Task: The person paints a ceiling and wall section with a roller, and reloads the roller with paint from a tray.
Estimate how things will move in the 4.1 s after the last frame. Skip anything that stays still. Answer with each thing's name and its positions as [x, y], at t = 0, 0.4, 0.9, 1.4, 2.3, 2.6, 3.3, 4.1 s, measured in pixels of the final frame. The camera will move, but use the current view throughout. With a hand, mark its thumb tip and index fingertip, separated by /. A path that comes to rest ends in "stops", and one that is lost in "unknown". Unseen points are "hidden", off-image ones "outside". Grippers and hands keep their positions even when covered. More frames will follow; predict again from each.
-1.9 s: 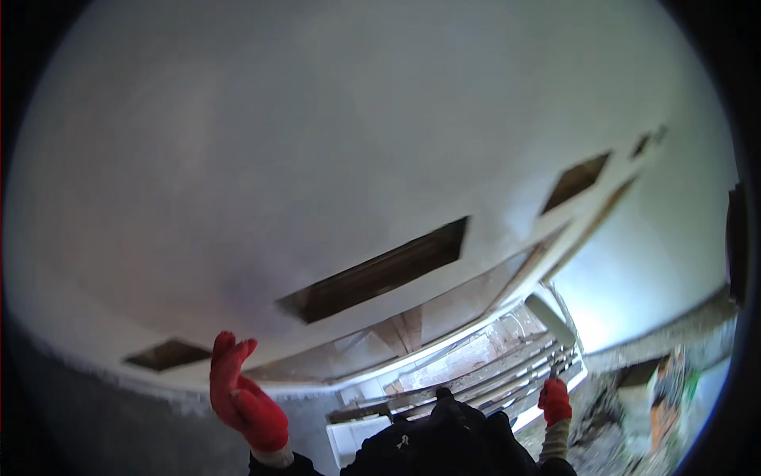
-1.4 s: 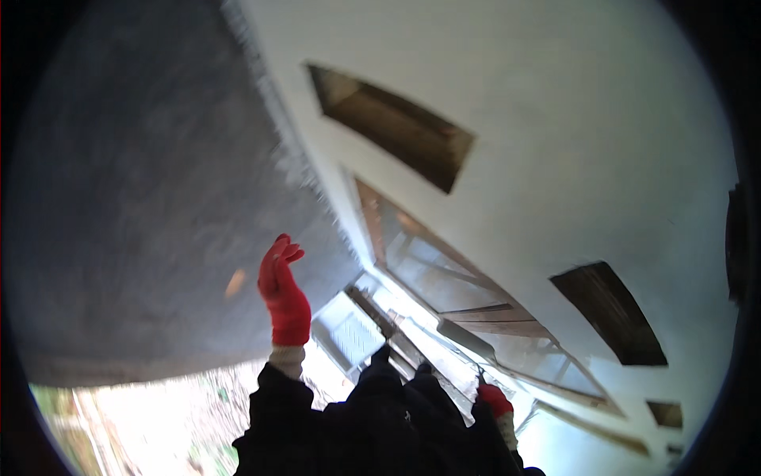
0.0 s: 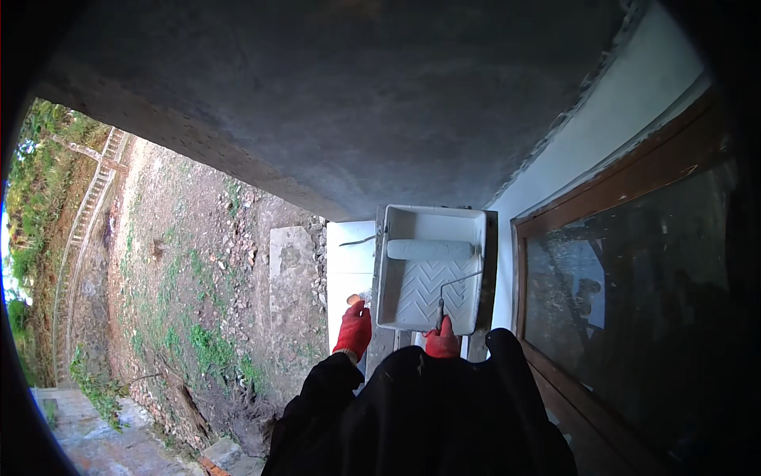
paint roller: [430, 250] [437, 226] [435, 237] [430, 235] [438, 229] [386, 254] [431, 233] [417, 263]
white paint tray: [432, 269] [431, 269] [434, 276] [431, 278] [428, 275] [426, 274] [435, 279] [425, 290]
left hand: [365, 308]/[363, 303] [386, 284]/[383, 280] [387, 291]/[388, 293] [388, 292]/[389, 292] [392, 297]/[392, 295] [389, 296]/[389, 295] [393, 308]/[389, 305] [394, 323]/[394, 323]
right hand: [435, 330]/[447, 315] [426, 304]/[443, 287] [426, 310]/[441, 295] [433, 300]/[432, 303] [467, 301]/[477, 283] [450, 302]/[456, 280] [463, 305]/[464, 303] [448, 325]/[443, 324]

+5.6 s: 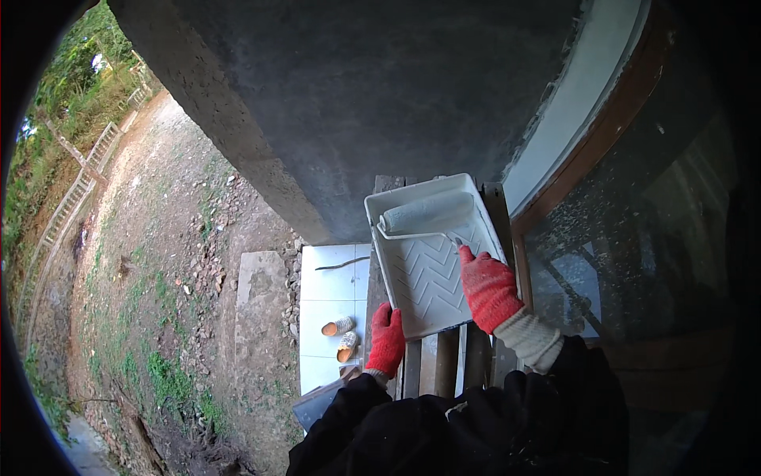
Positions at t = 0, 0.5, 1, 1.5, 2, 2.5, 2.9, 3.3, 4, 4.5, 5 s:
paint roller: [426, 213] [419, 206] [437, 208] [448, 251] [443, 269] [455, 300] [439, 236] [451, 270] [448, 274] [437, 224] [459, 174]
white paint tray: [434, 256] [438, 255] [440, 256] [441, 256] [440, 256] [441, 258] [446, 258] [452, 265] [448, 263] stops
left hand: [398, 312]/[394, 306] [400, 311]/[393, 304] [398, 310]/[392, 304] [399, 319]/[394, 304] [401, 332]/[388, 307] [410, 347]/[388, 308] [416, 346]/[399, 308] [413, 350]/[401, 315] [416, 353]/[406, 320] [415, 350]/[405, 316] [415, 350]/[403, 313]
right hand: [472, 266]/[473, 252] [458, 278]/[458, 259] [499, 315]/[499, 284] [500, 345]/[490, 328] [494, 357]/[484, 342] [492, 370]/[491, 353] [486, 331]/[485, 298] [491, 362]/[490, 332] [487, 359]/[488, 331] [467, 311]/[472, 284] [494, 304]/[479, 290]

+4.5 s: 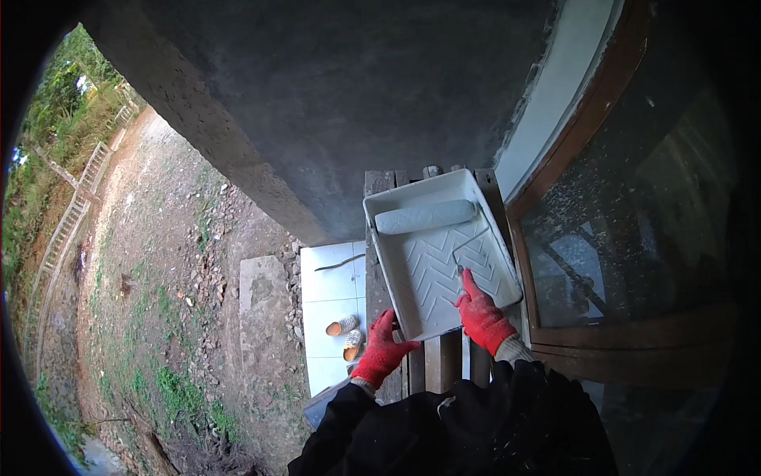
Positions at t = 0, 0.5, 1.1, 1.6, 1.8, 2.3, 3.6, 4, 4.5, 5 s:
paint roller: [426, 217] [442, 164] [453, 164] [441, 150] [464, 129] hidden hidden hidden hidden hidden
left hand: [416, 345]/[402, 311] [415, 345]/[399, 309] [403, 334]/[382, 302] [445, 265]/[439, 249] [662, 181]/[659, 151] unknown
right hand: [464, 301]/[467, 273] [489, 293]/[473, 280] [500, 283]/[476, 277] [501, 266]/[482, 266] [543, 284]/[539, 302] unknown

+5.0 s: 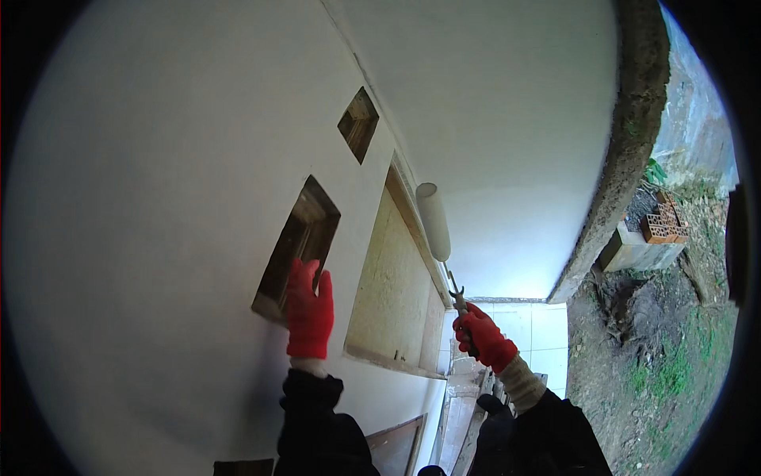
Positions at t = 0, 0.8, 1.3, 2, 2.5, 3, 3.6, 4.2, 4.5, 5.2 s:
paint roller: [434, 223] [382, 168] [371, 190] [375, 174] [383, 149] [394, 121] [393, 121] [393, 125] [382, 141] [372, 189]
left hand: [326, 279]/[316, 268] [340, 229]/[333, 233] [343, 221]/[338, 224] [335, 225]/[335, 230] stops
right hand: [459, 320]/[455, 309] [401, 221]/[396, 219] [409, 252]/[406, 240] [407, 237]/[405, 226] [406, 206]/[403, 198] [403, 167]/[400, 164] [403, 167]/[400, 167] [404, 177]/[402, 177] [402, 192]/[398, 188] [400, 259]/[401, 247]

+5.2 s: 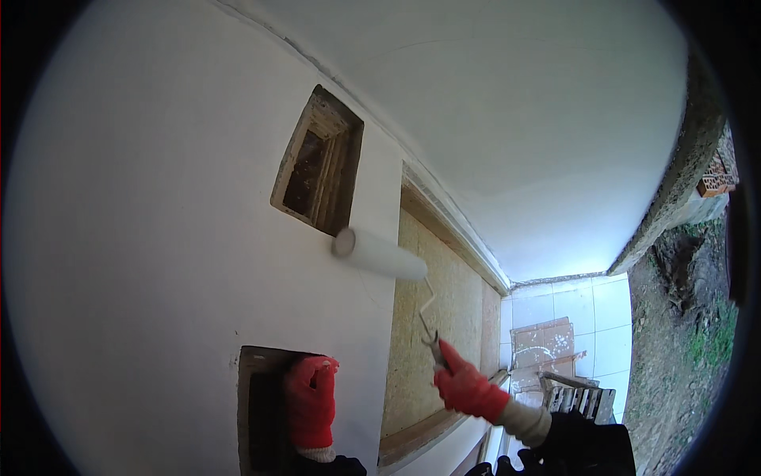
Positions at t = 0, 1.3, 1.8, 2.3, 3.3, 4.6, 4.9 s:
paint roller: [380, 255] [386, 210] [386, 259] [369, 374] [367, 393] outside outside
left hand: [328, 365]/[331, 368] [328, 362]/[331, 366] outside outside outside outside outside
right hand: [438, 370]/[439, 339] [431, 325]/[433, 298] [438, 379]/[436, 349] [446, 460]/[445, 430] outside/[435, 457] outside outside

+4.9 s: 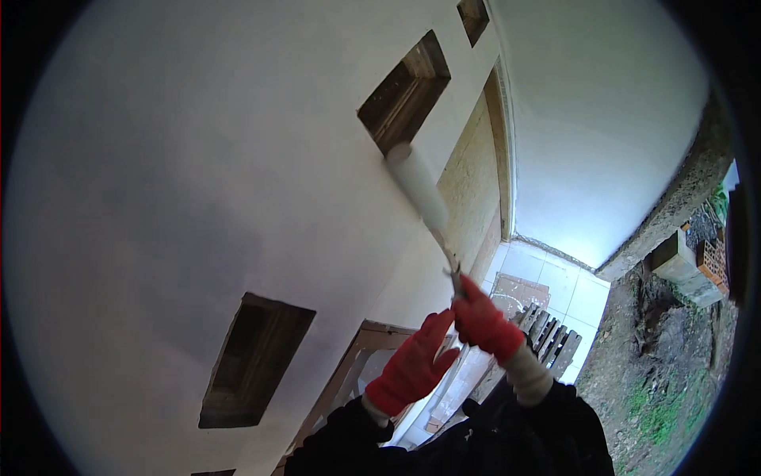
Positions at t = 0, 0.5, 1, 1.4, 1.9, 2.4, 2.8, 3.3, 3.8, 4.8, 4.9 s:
paint roller: [417, 187] [339, 329] [428, 178] [371, 357] [366, 324] [287, 420] [336, 350] [324, 370] [301, 406] [297, 423] [309, 403]
left hand: [454, 356]/[454, 318] [418, 416]/[420, 389] [455, 349]/[446, 325] [437, 359]/[454, 346] [431, 301]/[433, 299] [332, 394]/[332, 391] [389, 328]/[393, 330] [369, 343]/[378, 344] [345, 381]/[345, 382] [329, 403]/[333, 402] [342, 391]/[346, 389]
right hand: [454, 304]/[451, 282] [410, 423]/[407, 400] [472, 286]/[465, 273] [499, 384]/[477, 351] [497, 312]/[462, 294] [394, 403]/[362, 389] [458, 352]/[421, 336] [444, 353]/[410, 342] [404, 408]/[381, 396] [391, 420]/[363, 406] [402, 413]/[375, 396]

